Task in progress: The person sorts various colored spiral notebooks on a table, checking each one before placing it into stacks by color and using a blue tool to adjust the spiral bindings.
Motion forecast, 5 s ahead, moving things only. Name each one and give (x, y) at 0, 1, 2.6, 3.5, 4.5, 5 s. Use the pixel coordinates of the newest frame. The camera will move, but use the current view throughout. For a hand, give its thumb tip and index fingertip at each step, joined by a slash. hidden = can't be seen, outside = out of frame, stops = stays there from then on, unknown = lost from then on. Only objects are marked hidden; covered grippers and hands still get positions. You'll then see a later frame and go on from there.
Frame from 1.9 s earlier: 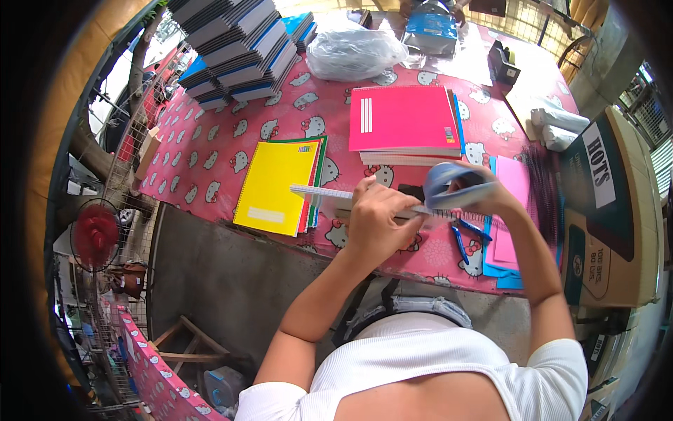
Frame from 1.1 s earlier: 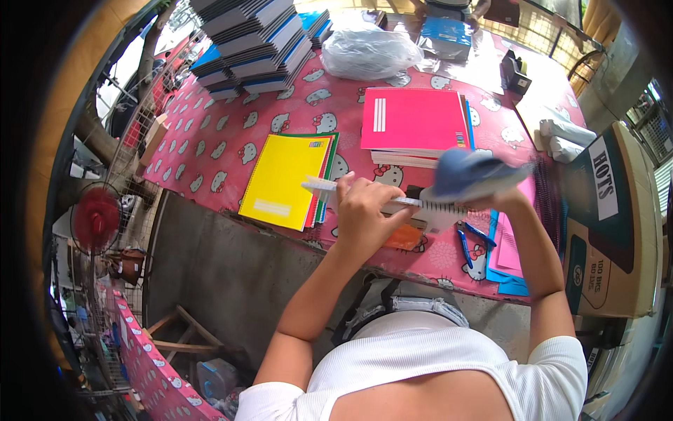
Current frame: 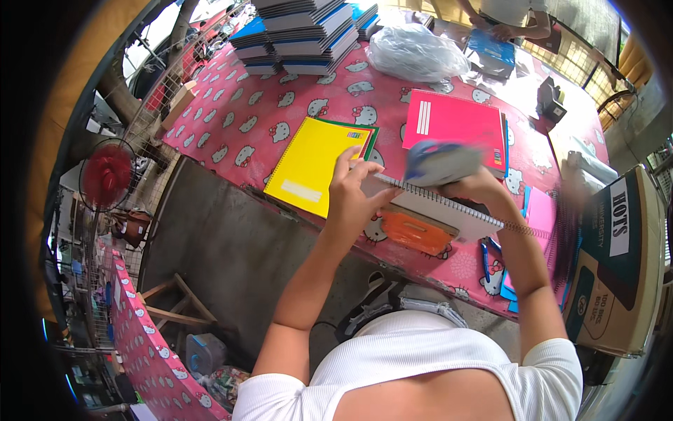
white spiral notebook: (431, 210) (427, 206) (272, 129) (323, 168) stops
pink spiral notebook: (454, 126) (454, 126) (454, 126) (463, 116) (413, 187) (412, 202)
blue slipper: (444, 164) (451, 188) stops
left hand: (394, 185)/(378, 165) (357, 164)/(361, 162) (308, 66)/(299, 75) (419, 103)/(417, 94) (370, 185)/(359, 165) (423, 189)/(398, 138)
right hand: (446, 185)/(433, 152) (475, 230)/(485, 212) (442, 164)/(444, 139) (509, 135)/(519, 122) (469, 219)/(473, 211) (458, 231)/(462, 221)

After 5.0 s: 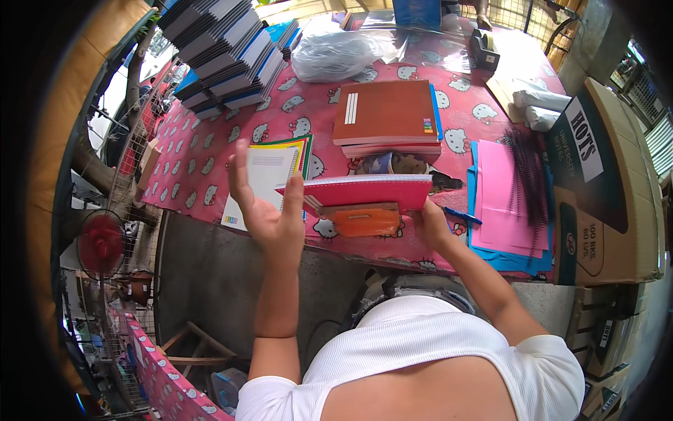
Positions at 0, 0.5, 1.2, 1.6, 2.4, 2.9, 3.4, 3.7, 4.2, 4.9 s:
pink spiral notebook: (360, 195) (352, 202) (334, 196) (335, 198) (339, 197) (341, 198) (339, 200) (341, 201) (340, 208) (338, 199)
blue slipper: (391, 166) (391, 166) (391, 166) (391, 166) (391, 166) (391, 166) (391, 166) (391, 166) (387, 169) (433, 143)
black spiral coil: hidden hidden hidden (486, 183) (456, 206) (457, 210) (442, 210) (485, 218) (474, 225) (459, 208)
left hand: (308, 181)/(271, 147) outside (402, 193)/(397, 177) (401, 195)/(396, 186) (409, 206)/(399, 197) (409, 206)/(398, 196) (403, 211)/(400, 199) (402, 213)/(399, 202) (404, 219)/(398, 203) (403, 201)/(393, 192)
right hand: (408, 209)/(407, 198) (408, 217)/(403, 210) (518, 149)/(529, 146) (483, 169)/(479, 162) (441, 201)/(435, 195) (437, 210)/(435, 204) (423, 210)/(428, 195) (416, 216)/(422, 194) (400, 181)/(399, 157) (425, 168)/(420, 145)

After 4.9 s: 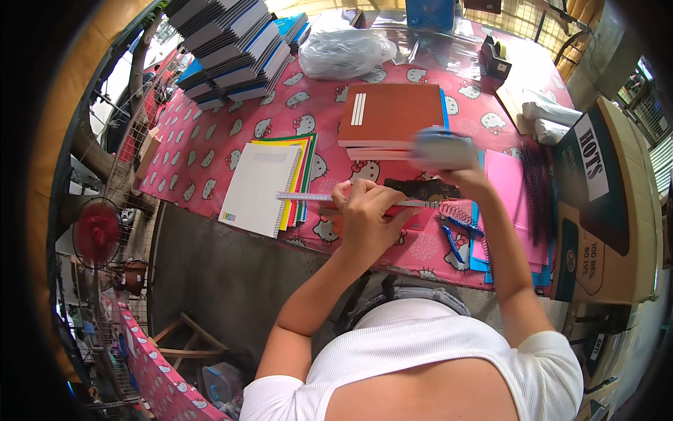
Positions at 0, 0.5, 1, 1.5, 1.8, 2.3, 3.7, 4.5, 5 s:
pink spiral notebook: (345, 201) (383, 206) (371, 210) (374, 206) (366, 205) (357, 211) (416, 198) (268, 154) (264, 177)
blue slipper: (445, 151) (476, 162) (407, 177) (365, 162) (379, 138) (332, 167) (382, 177) stops
blue-handled pliers: (455, 234) (455, 234) (455, 234) (455, 234) (455, 234) (455, 234) (419, 238) (449, 233) (453, 245)
black spiral coil: (469, 221) (462, 213) (432, 213) (427, 202) (400, 195) (367, 202) (437, 183) (331, 182) (298, 183)
left hand: (412, 209)/(404, 200) (400, 207)/(387, 188) (359, 204)/(341, 188) (338, 198)/(321, 183) (328, 198)/(310, 183) (302, 194)/(293, 176) (397, 200)/(387, 191) (199, 173)/(199, 175) (236, 178)/(233, 177)
right hand: (435, 176)/(433, 151) (449, 197)/(437, 167) (420, 186)/(405, 165) (387, 183)/(368, 161) (373, 177)/(353, 155) (360, 185)/(348, 170) (409, 252)/(428, 224) (447, 227)/(453, 215) (353, 140)/(351, 136)

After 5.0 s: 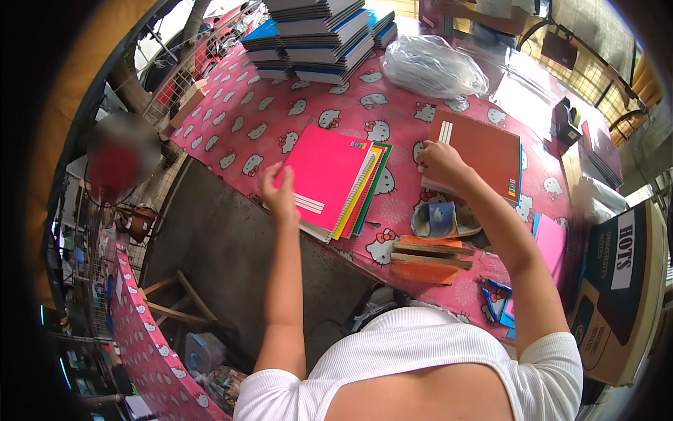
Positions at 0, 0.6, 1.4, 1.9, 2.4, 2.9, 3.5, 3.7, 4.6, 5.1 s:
brown spiral notebook: (478, 151) (483, 151) (499, 215) (468, 237) (418, 241) (418, 258) (422, 262) (425, 257) (455, 269) (439, 261)
black spiral coil: hidden hidden hidden hidden hidden hidden (550, 245) (543, 267) (530, 290) (542, 304)
left hand: (292, 168)/(287, 165) (438, 266)/(460, 243) (441, 202)/(441, 188) (405, 221)/(400, 200) (484, 273)/(489, 226) (483, 262)/(489, 253) (488, 268)/(488, 260) (485, 271)/(486, 259) (485, 268)/(483, 257) (473, 265)/(474, 253)
right hand: (426, 166)/(424, 160) (428, 162)/(419, 157) (520, 236)/(538, 216) (479, 253)/(484, 245) (471, 267)/(475, 257) (565, 240)/(572, 240) (558, 224)/(562, 226) (543, 238)/(543, 232) (501, 280)/(500, 270) (501, 276)/(509, 262)

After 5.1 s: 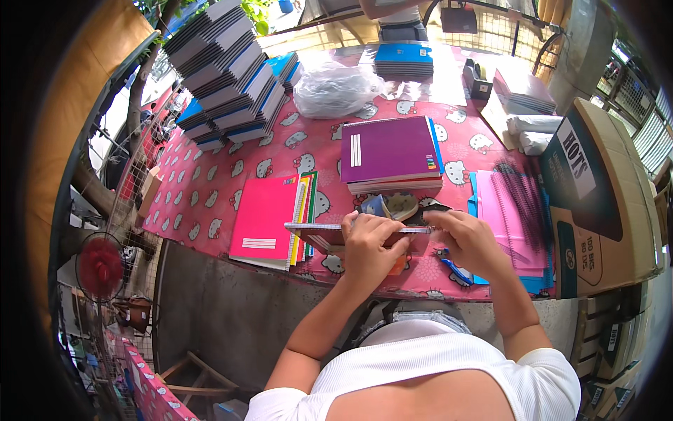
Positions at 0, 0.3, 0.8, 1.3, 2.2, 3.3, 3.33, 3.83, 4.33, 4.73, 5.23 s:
brown spiral notebook: (336, 237) (333, 238) (327, 247) (335, 237) (355, 239) (345, 240) (344, 240) (349, 229) (361, 223) (378, 215) (281, 213)
blue slipper: (387, 206) (387, 206) (383, 204) (455, 212) (380, 203) (346, 203) (357, 199) (411, 212) stops
blue-handled pliers: (453, 266) (453, 266) (453, 266) (453, 266) (453, 266) (453, 266) (453, 266) (441, 265) (418, 263) (393, 251) (446, 265)
black spiral coil: (489, 244) (487, 242) (457, 252) (454, 241) (417, 232) (365, 221) (362, 220) (362, 211) (395, 203) (406, 202) (264, 189)
left hand: (405, 238)/(400, 228) (406, 240)/(401, 230) (408, 250)/(397, 235) (405, 241)/(393, 234) (356, 239)/(340, 225) (305, 232)/(300, 220) (304, 232)/(300, 219) (306, 212)/(305, 204) (366, 219)/(354, 215) (372, 219)/(366, 214) (182, 193)/(197, 193)
right hand: (434, 237)/(433, 221) (427, 243)/(428, 223) (405, 216)/(401, 198) (449, 225)/(437, 200) (399, 212)/(382, 187) (378, 208)/(369, 192) (384, 207)/(376, 191) (439, 272)/(453, 241) (422, 280)/(436, 247) (399, 266)/(412, 229) (441, 273)/(455, 260)

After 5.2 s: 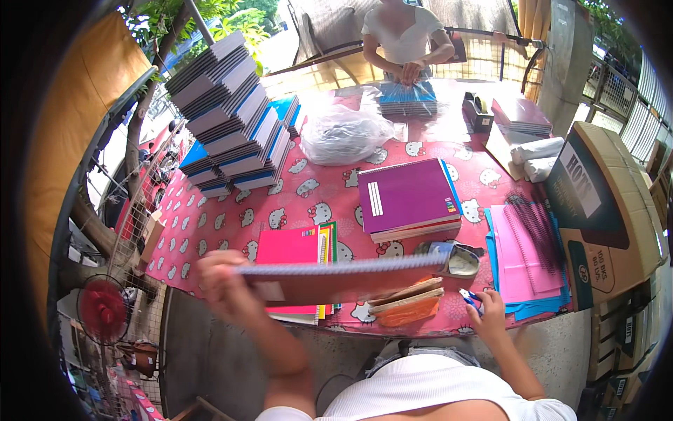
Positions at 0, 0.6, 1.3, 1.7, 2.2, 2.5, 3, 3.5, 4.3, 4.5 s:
brown spiral notebook: (336, 282) (295, 258) stops
purple spiral notebook: (408, 195) (408, 195) (403, 192) (404, 192) (405, 194) (403, 190) (404, 190) (404, 189) (436, 168) (432, 196)
orange notebook: hidden hidden hidden hidden hidden hidden hidden (374, 217) (291, 176) (325, 215)
left hand: (221, 265)/(236, 263) (338, 240)/(322, 221) (354, 212)/(353, 213) (358, 224)/(357, 227) (356, 226)/(355, 227) (359, 225)/(357, 224) (359, 226)/(360, 223) (357, 205)/(368, 205) (277, 205)/(269, 193) (291, 251)/(282, 238)
right hand: (467, 309)/(478, 294) (378, 237)/(367, 218) (373, 232)/(363, 222) (377, 234)/(367, 223) (378, 230)/(367, 223) (377, 229)/(366, 222) (378, 228)/(368, 221) (378, 215)/(370, 210) (407, 186)/(397, 165) (411, 231)/(414, 190)

